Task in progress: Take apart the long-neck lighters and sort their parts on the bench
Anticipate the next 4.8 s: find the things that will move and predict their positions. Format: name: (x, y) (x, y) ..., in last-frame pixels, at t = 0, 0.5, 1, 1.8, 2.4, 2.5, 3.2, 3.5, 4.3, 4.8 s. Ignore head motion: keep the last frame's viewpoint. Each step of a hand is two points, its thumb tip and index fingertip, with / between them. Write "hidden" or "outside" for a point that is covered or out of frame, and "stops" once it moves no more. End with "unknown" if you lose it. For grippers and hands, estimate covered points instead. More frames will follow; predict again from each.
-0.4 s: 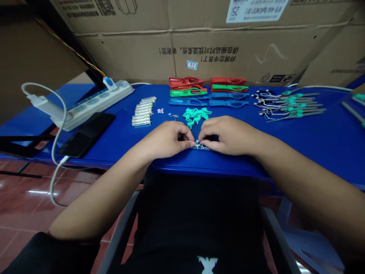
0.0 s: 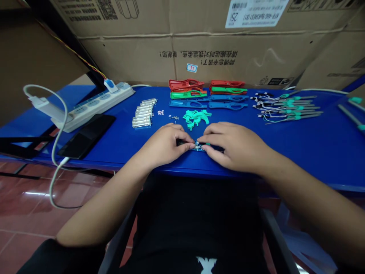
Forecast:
opened blue long-neck lighter: (200, 148) (195, 150) (192, 153) (215, 155) (213, 155) (212, 155) (212, 155) (216, 155) (211, 150) (210, 150)
left hand: (195, 145)/(195, 146) (189, 147)/(193, 142) (188, 157)/(194, 157) (197, 157)/(197, 154) (198, 157)/(202, 152) (197, 157)/(202, 152) (192, 156)/(199, 155) (189, 153)/(195, 143) (190, 156)/(196, 139) (189, 156)/(195, 138)
right hand: (204, 147)/(197, 144) (200, 157)/(192, 150) (198, 160)/(192, 156) (236, 160)/(229, 160) (226, 164)/(217, 155) (222, 164)/(214, 158) (224, 148)/(218, 143) (235, 110)/(232, 107) (236, 101)/(234, 101) (235, 101)/(232, 99)

